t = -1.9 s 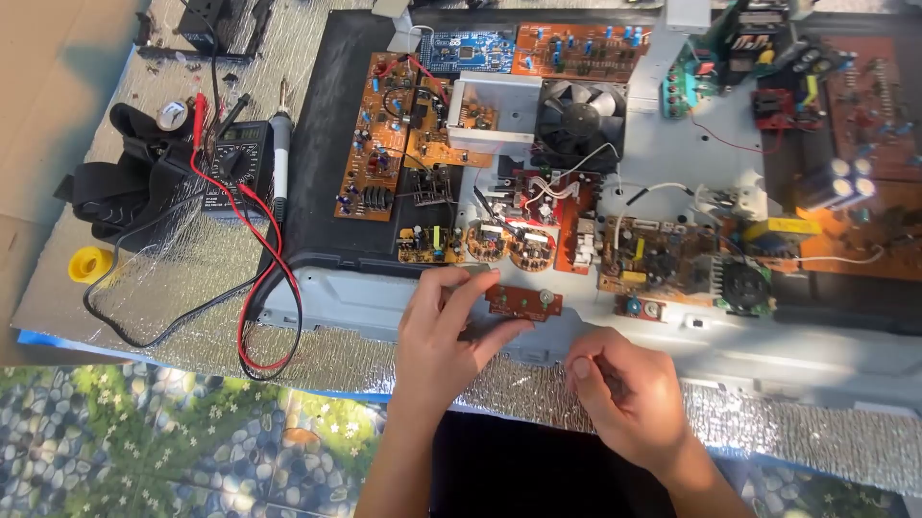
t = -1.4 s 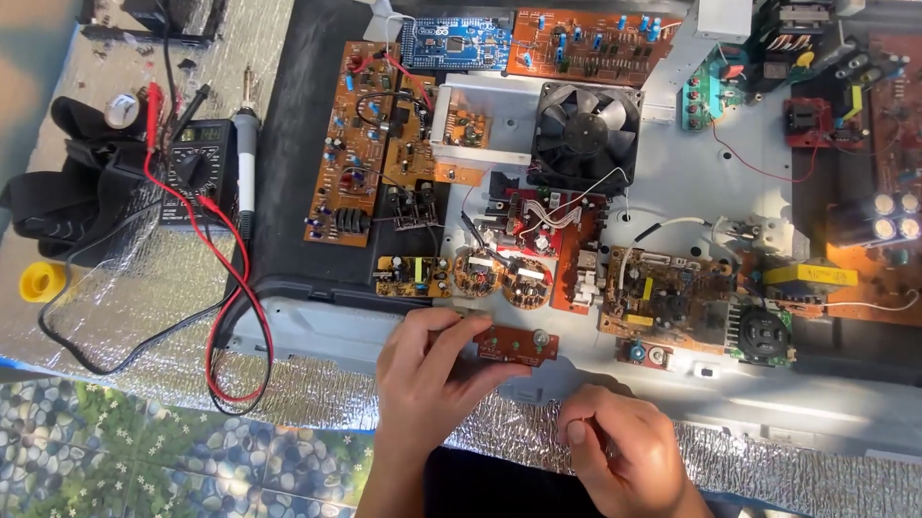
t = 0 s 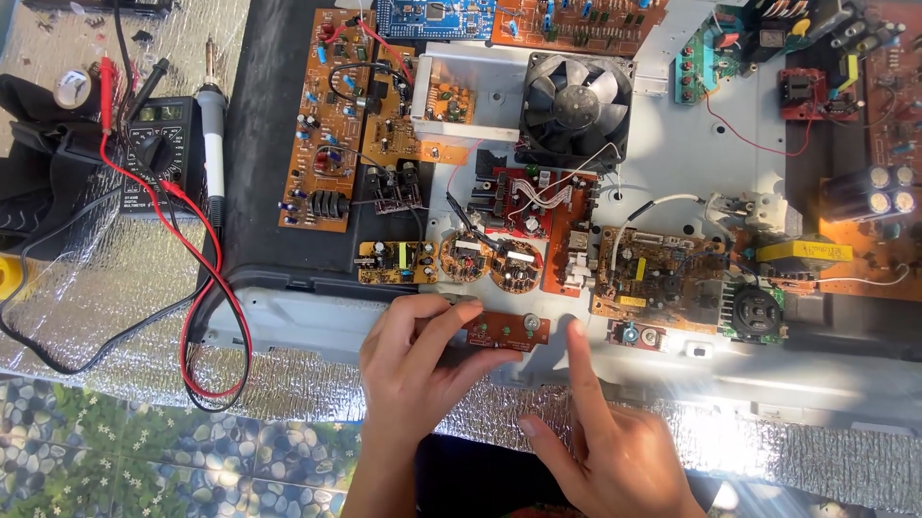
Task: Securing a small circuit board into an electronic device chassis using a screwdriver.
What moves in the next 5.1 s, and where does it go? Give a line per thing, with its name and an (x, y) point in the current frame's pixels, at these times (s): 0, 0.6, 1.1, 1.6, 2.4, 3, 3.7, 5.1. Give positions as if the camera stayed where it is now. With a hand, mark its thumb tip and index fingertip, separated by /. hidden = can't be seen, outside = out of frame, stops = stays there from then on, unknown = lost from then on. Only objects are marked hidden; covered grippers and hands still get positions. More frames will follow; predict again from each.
small reddish-brown circuit board: (507, 331) (502, 338) (508, 340) (500, 335) (516, 340) (539, 347) (521, 353) (522, 355)
clear-handled screwdriver with brass cap: hidden hidden hidden outside outside (889, 313) (593, 318) hidden
left hand: (520, 359)/(476, 312) (522, 363)/(477, 323) (521, 364)/(486, 327) (487, 355)/(477, 321) (515, 365)/(490, 334) (548, 398)/(538, 365) (505, 380)/(500, 380) (509, 379)/(507, 374)
right hand: (532, 427)/(581, 333) (529, 409)/(557, 323) (560, 438)/(561, 382) outside outside (846, 377)/(786, 311) (642, 342)/(609, 301) (512, 308)/(536, 286)

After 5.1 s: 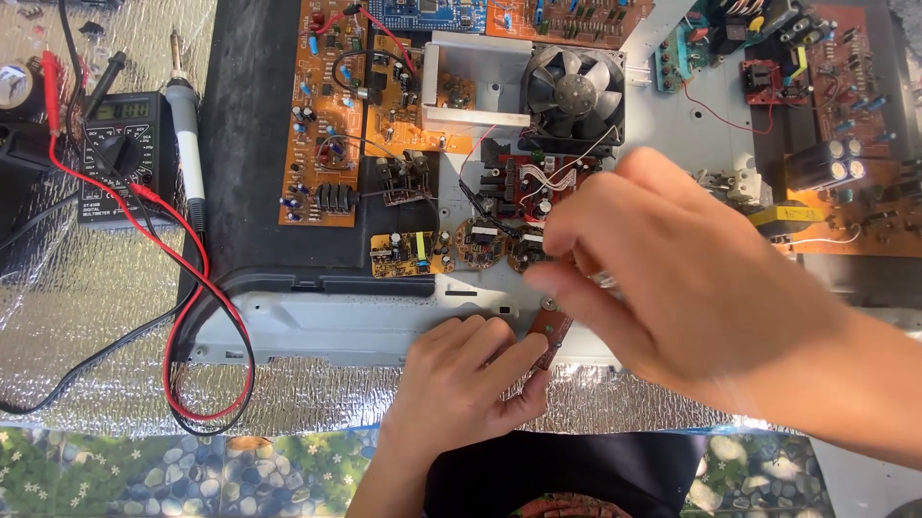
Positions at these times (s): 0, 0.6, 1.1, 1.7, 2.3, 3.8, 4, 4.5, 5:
clear-handled screwdriver with brass cap: hidden hidden (637, 268) (648, 300) (587, 295) (611, 303) (607, 298) (611, 292) hidden
left hand: (536, 356)/(535, 351) (540, 358)/(533, 353) (609, 327)/(611, 304) (626, 345)/(632, 331) (610, 345)/(585, 327) (601, 316)/(646, 323) (594, 303)/(644, 311) (599, 316)/(621, 304) (612, 330)/(570, 294)
right hand: (552, 278)/(573, 255) (622, 324)/(648, 370) (602, 278)/(640, 255) (621, 334)/(651, 301) (657, 328)/(656, 331) (598, 334)/(711, 321) (602, 334)/(701, 325) (608, 315)/(707, 320) (645, 327)/(641, 320)

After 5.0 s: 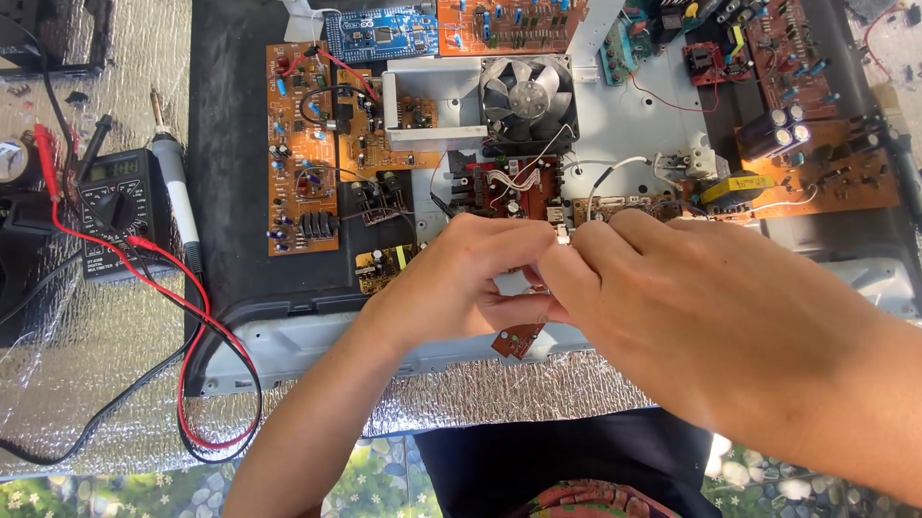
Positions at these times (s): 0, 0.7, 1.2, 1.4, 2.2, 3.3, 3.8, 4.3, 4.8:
left hand: (580, 312)/(537, 284) (562, 310)/(574, 294) (572, 315)/(556, 315) (564, 298)/(564, 312) (566, 305)/(582, 311) (571, 313)/(579, 301) (564, 307)/(557, 290) (567, 307)/(555, 294) (556, 298)/(554, 286)
right hand: (614, 306)/(610, 300) (648, 339)/(600, 343) (636, 318)/(579, 301) (631, 323)/(585, 317) (622, 304)/(578, 278) (624, 319)/(582, 276) (633, 311)/(561, 294) (613, 319)/(559, 283) (540, 319)/(567, 276)

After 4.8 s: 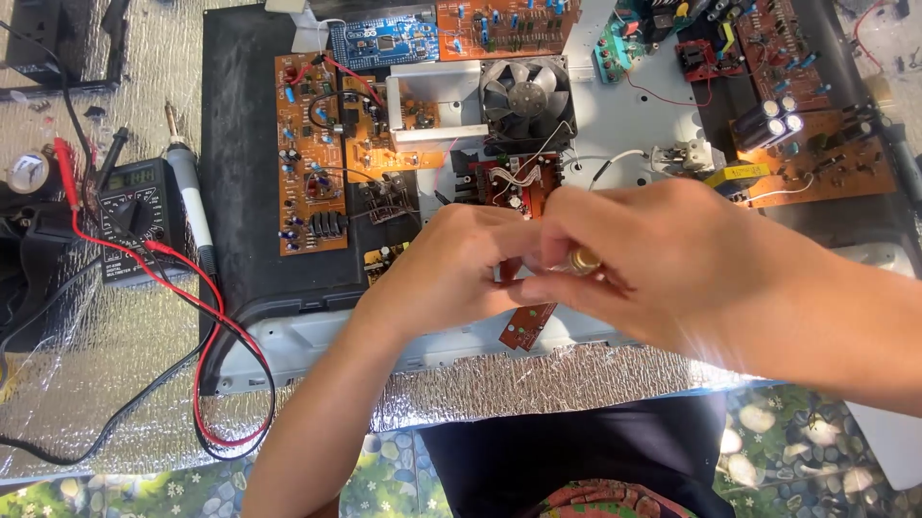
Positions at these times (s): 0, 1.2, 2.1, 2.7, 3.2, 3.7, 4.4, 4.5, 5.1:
clear-handled screwdriver with brass cap: (565, 263) (580, 247) (581, 249) (560, 263) (556, 270) (600, 250) (581, 261) (577, 265) (588, 265)
left hand: (555, 284)/(552, 271) (544, 295)/(533, 280) (549, 289)/(542, 272) (554, 291)/(556, 287) (556, 293)/(560, 290) (567, 284)/(573, 276) (567, 301)/(554, 291) (562, 299)/(560, 298) (568, 348)/(498, 318)
right hand: (539, 303)/(564, 260) (586, 253)/(554, 239) (585, 255)/(551, 255) (582, 262)/(534, 253) (593, 259)/(548, 248) (553, 244)/(603, 190) (578, 262)/(581, 260) (589, 268)/(555, 266) (592, 258)/(599, 252)

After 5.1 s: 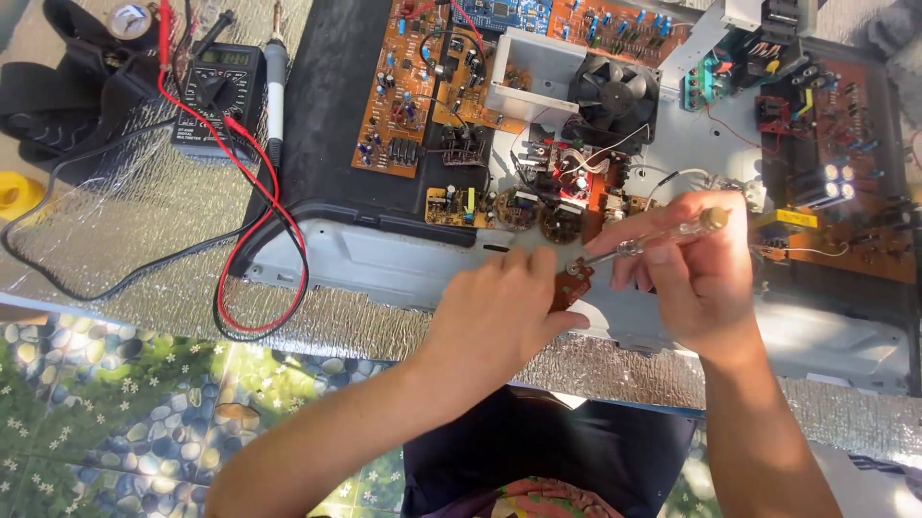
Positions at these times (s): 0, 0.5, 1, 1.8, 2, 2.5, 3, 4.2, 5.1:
small reddish-brown circuit board: (568, 286) (574, 295) (576, 301) (559, 299) (557, 298) (548, 300) (550, 298) hidden hidden
clear-handled screwdriver with brass cap: (651, 240) (641, 244) (632, 261) (602, 256) (603, 254) (583, 253) (600, 268) (773, 299) (815, 376)
left hand: (592, 326)/(534, 282) (572, 313)/(556, 302) (583, 318)/(560, 284) (566, 311)/(541, 283) (562, 310)/(540, 281) (554, 312)/(535, 283) (557, 314)/(537, 283) (557, 266)/(586, 254) (550, 264)/(571, 280)
right hand: (659, 233)/(664, 232) (669, 238)/(675, 197) (644, 256)/(638, 193) (599, 266)/(608, 255) (593, 267)/(622, 266) (584, 268)/(615, 274) (613, 270)/(603, 246) (858, 279)/(825, 277) (885, 389)/(840, 372)

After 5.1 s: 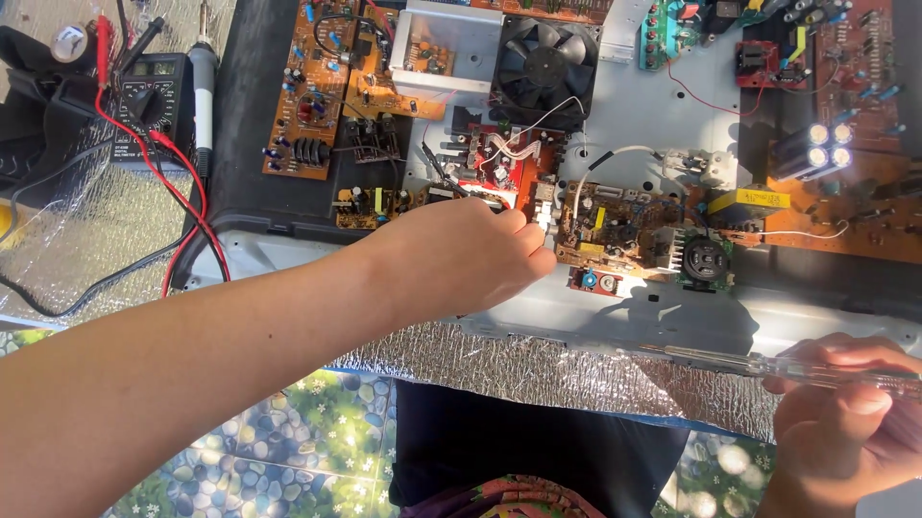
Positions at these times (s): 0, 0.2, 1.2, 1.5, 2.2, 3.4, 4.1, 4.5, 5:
clear-handled screwdriver with brass cap: (792, 370) (771, 357) (589, 237) (584, 233) (569, 217) (546, 207) (569, 224) hidden hidden
left hand: (481, 249)/(506, 265) (494, 251)/(504, 264) (493, 193)/(533, 177) (503, 188)/(543, 173) (545, 245)/(519, 241) (523, 238)/(545, 243) (539, 252)/(533, 236) (530, 258)/(517, 257) (503, 252)/(510, 250)
right hand: (866, 391)/(831, 363) (839, 364)/(816, 342) (606, 235)/(604, 218) (597, 230)/(591, 215) (512, 208)/(526, 202) (496, 213)/(535, 186) (535, 226)/(520, 203) (539, 200)/(538, 260) (446, 202)/(511, 259)

